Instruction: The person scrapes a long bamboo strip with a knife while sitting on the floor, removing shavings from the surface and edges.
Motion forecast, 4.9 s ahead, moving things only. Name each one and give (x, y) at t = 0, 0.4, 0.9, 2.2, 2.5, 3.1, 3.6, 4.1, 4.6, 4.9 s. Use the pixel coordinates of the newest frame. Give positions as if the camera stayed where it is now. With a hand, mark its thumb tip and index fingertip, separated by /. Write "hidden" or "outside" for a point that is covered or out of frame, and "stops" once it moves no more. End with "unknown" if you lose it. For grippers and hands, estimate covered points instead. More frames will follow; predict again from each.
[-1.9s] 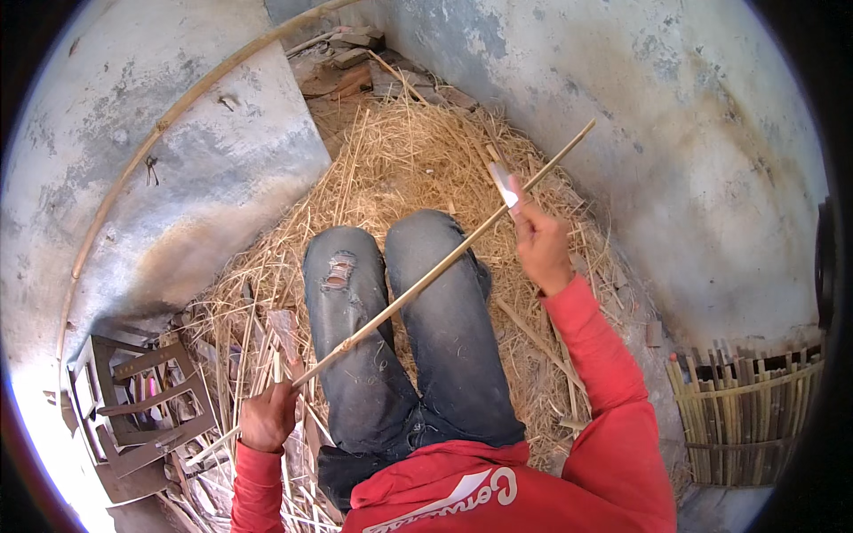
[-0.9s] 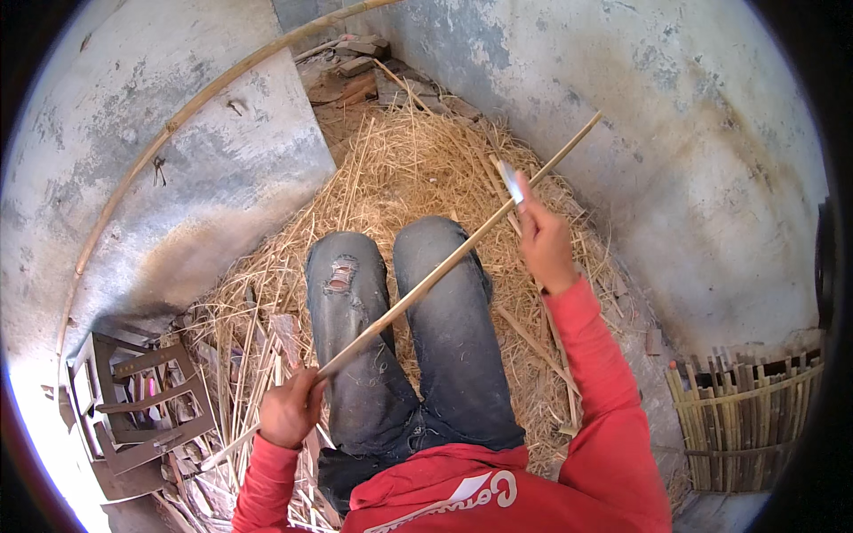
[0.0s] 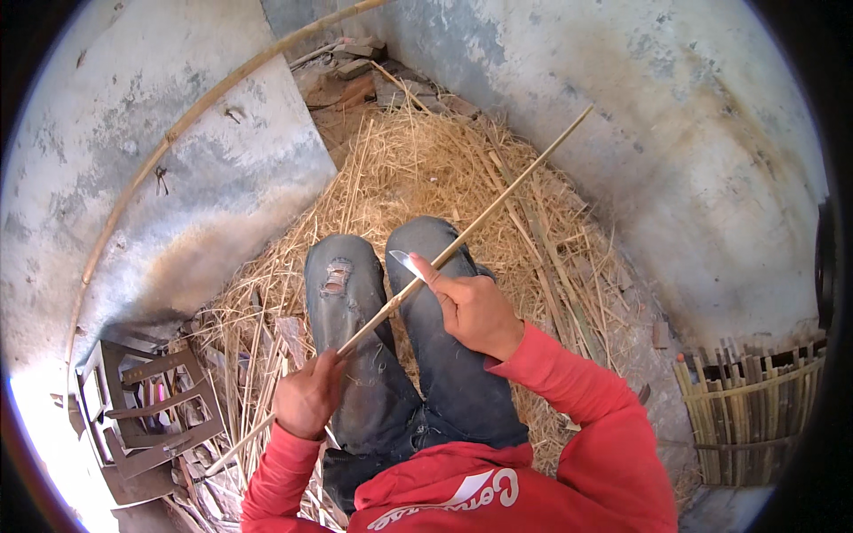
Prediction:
long bamboo strip: (413, 285) (420, 295) (410, 299) (418, 290) (419, 292) (425, 298) (422, 305) (421, 304) (424, 304) (407, 308)
knife with pink handle: (421, 273) (496, 229) (522, 206) (458, 247) (513, 213) (493, 241) (539, 200) (442, 283) (496, 244) (557, 198)
left hand: (340, 365)/(334, 358) (310, 377)/(314, 367) (283, 392)/(287, 376) (316, 375)/(319, 359) (336, 371)/(337, 349) (387, 358)/(379, 338) (355, 373)/(340, 360) (375, 363)/(360, 351) (362, 366)/(348, 359) (301, 391)/(282, 389)
right hand: (440, 294)/(414, 253) (501, 237)/(495, 200) (531, 214)/(527, 181) (481, 270)/(466, 235) (512, 237)/(505, 205) (496, 249)/(487, 218) (541, 211)/(543, 178) (471, 297)/(452, 266) (504, 257)/(498, 223) (559, 206)/(560, 177)

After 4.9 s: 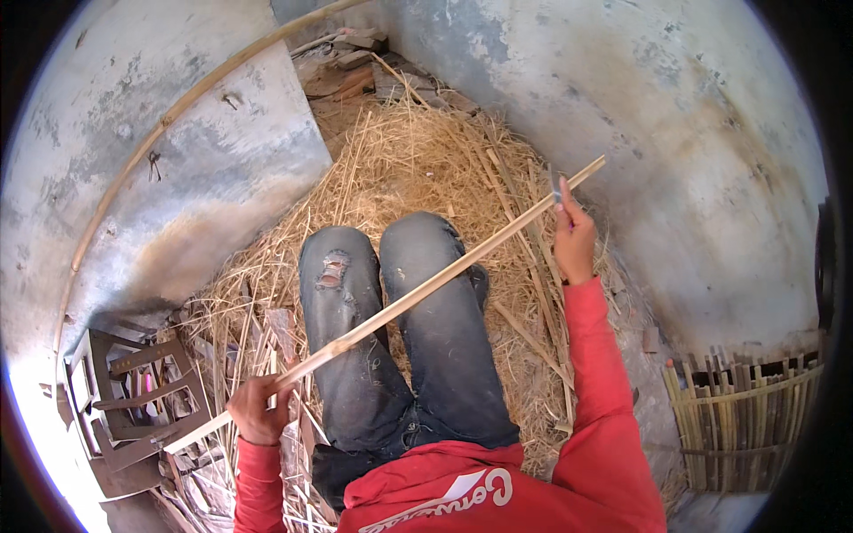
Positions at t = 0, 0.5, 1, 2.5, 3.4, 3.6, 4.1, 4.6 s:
long bamboo strip: (403, 304) (398, 304) (406, 298) (421, 286) (417, 294) (416, 299) (426, 329) (414, 282)
knife with pink handle: (558, 200) (516, 218) (509, 244) (482, 255) (468, 255) (435, 268) (430, 330) (511, 271)
left hand: (292, 385)/(273, 382) (282, 381)/(265, 385) (332, 349)/(319, 350) (340, 357)/(324, 357) (359, 346)/(347, 346) (360, 347)/(350, 344) (381, 364)/(373, 350) (367, 347)/(354, 331)
right hand: (559, 207)/(563, 179) (518, 231)/(518, 200) (510, 262)/(509, 231) (493, 262)/(498, 290) (456, 274)/(471, 294) (429, 289)/(445, 298) (447, 333)/(451, 334) (484, 293)/(485, 300)

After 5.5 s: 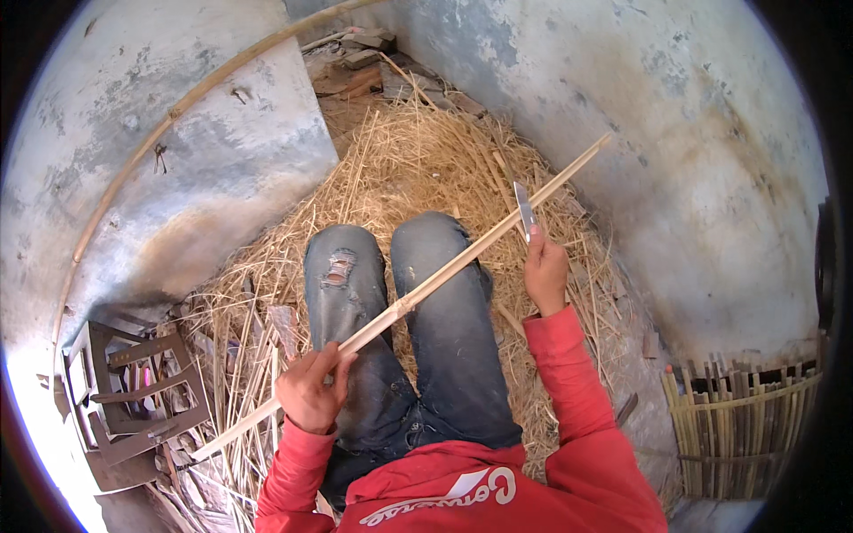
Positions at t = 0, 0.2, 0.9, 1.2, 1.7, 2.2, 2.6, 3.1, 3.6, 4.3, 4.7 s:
long bamboo strip: (416, 296) (415, 297) (421, 289) (425, 288) (423, 289) (430, 293) (419, 274) (421, 307) (409, 305) (419, 304) (423, 305)
knife with pink handle: (528, 221) (525, 224) (507, 228) (479, 254) (451, 283) (450, 258) (478, 283) (575, 202) (557, 207) (450, 288) (505, 258)
left hand: (350, 359)/(336, 350) (348, 359)/(333, 346) (353, 356)/(336, 343) (362, 352)/(349, 338) (377, 339)/(361, 324) (383, 340)/(373, 320) (375, 327)/(362, 315) (325, 375)/(316, 357) (288, 382)/(278, 369) (340, 371)/(329, 356) (311, 381)/(299, 369)
right hand: (534, 228)/(533, 252) (531, 234)/(528, 264) (518, 236)/(521, 272) (495, 255)/(499, 287) (466, 288)/(478, 317) (445, 276)/(468, 291) (465, 305)/(480, 317) (580, 209)/(574, 234) (566, 212)/(563, 238) (466, 292)/(470, 312) (517, 265)/(515, 283)

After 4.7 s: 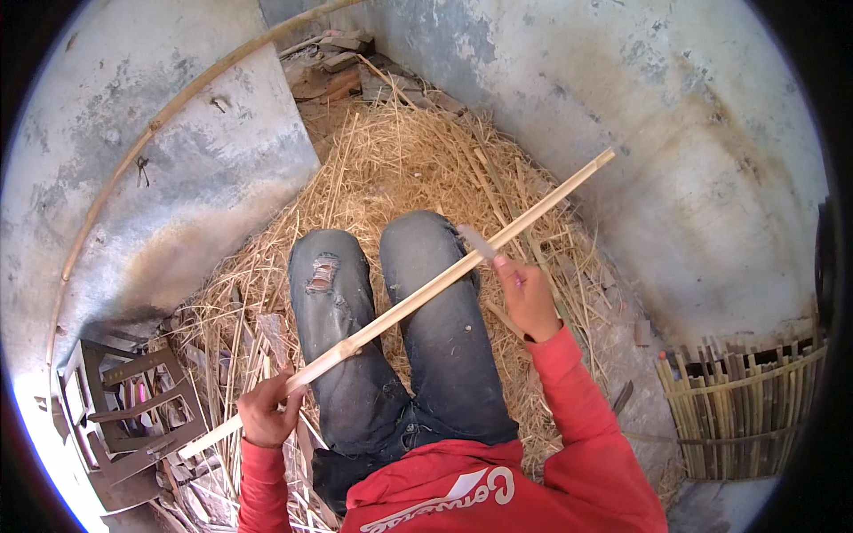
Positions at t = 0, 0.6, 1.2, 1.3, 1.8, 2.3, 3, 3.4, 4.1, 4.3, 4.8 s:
long bamboo strip: (408, 305) (403, 309) (403, 307) (399, 309) (415, 303) (407, 311) (404, 320) (408, 320) (397, 329) stops
knife with pink handle: (488, 253) (533, 206) (502, 212) (500, 255) (445, 296) (442, 292) (540, 195) (452, 285) (528, 204) (544, 199) (519, 195)
left hand: (301, 389)/(289, 378) (269, 408)/(258, 415) (378, 350)/(368, 323) (383, 335)/(375, 323) (399, 327)/(393, 329) (390, 334)/(385, 335) (389, 349)/(384, 349) (389, 350)/(383, 352) (364, 382)/(360, 386) (361, 382)/(357, 383) (358, 379)/(353, 376)
right hand: (500, 259)/(500, 278) (508, 220)/(525, 241) (507, 227)/(504, 255) (496, 252)/(495, 273) (443, 310)/(478, 320) (441, 303)/(478, 300) (532, 210)/(544, 225) (458, 293)/(487, 300) (528, 207)/(540, 232) (548, 207)/(548, 229) (531, 195)/(524, 223)

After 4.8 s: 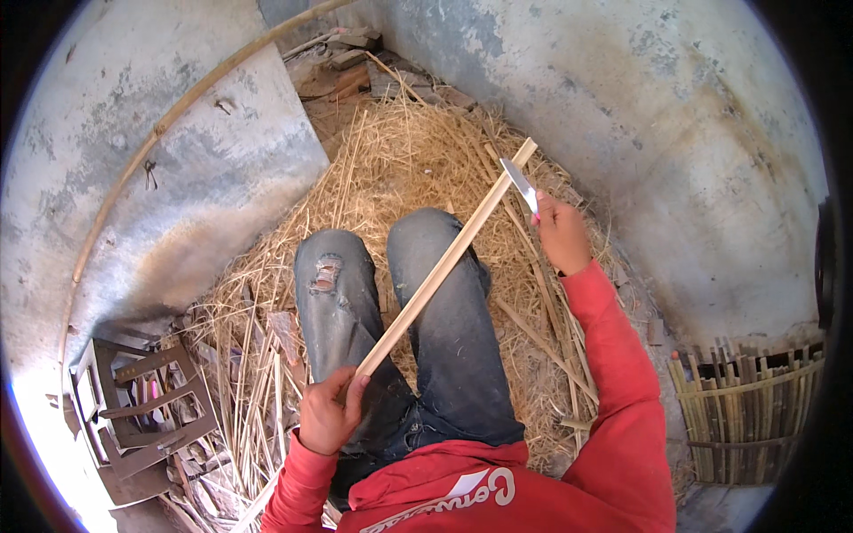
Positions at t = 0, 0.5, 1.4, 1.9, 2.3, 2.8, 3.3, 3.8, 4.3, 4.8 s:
knife with pink handle: (528, 193) (521, 213) (512, 201) (511, 193) (504, 203) (448, 285) (489, 214) (495, 223) (441, 268) (482, 253)
left hand: (363, 379)/(358, 376) (359, 379)/(356, 371) (361, 380)/(354, 372) (360, 377)/(352, 367) (361, 374)/(353, 363) (372, 359)/(363, 348) (385, 337)/(379, 326) (318, 422)/(307, 407) (353, 395)/(346, 374) (370, 384)/(362, 364)
right hand: (540, 193)/(534, 222) (534, 209)/(534, 248) (523, 196)/(529, 237) (513, 197)/(520, 232) (506, 206)/(518, 239) (471, 271)/(484, 296) (495, 228)/(506, 259) (479, 243)/(504, 263) (471, 258)/(479, 282) (495, 253)/(506, 286)

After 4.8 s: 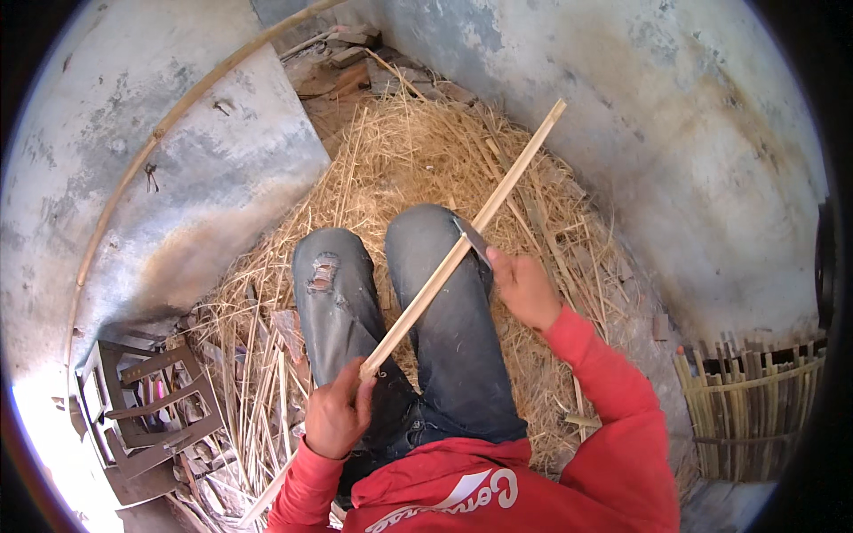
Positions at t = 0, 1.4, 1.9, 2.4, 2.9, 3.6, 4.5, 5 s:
long bamboo strip: (412, 312) (417, 303) (420, 305) (420, 303) (421, 287) (422, 288) (430, 289) (434, 292)
knife with pink handle: (481, 248) (480, 254) (490, 235) (502, 216) (484, 323) (485, 240) (451, 277) (466, 298)
left hand: (371, 382)/(362, 362) (383, 366)/(374, 345) (391, 358)/(384, 346) (399, 347)/(389, 341) (412, 316)/(405, 311) (408, 319)/(401, 320) (417, 321)/(405, 326) (427, 319)/(418, 324)
right hand: (494, 248)/(506, 281) (502, 237)/(511, 281) (479, 264)/(492, 300) (478, 245)/(483, 255) (449, 353)/(454, 353) (507, 249)/(507, 270) (464, 282)/(465, 292) (479, 286)/(491, 328)

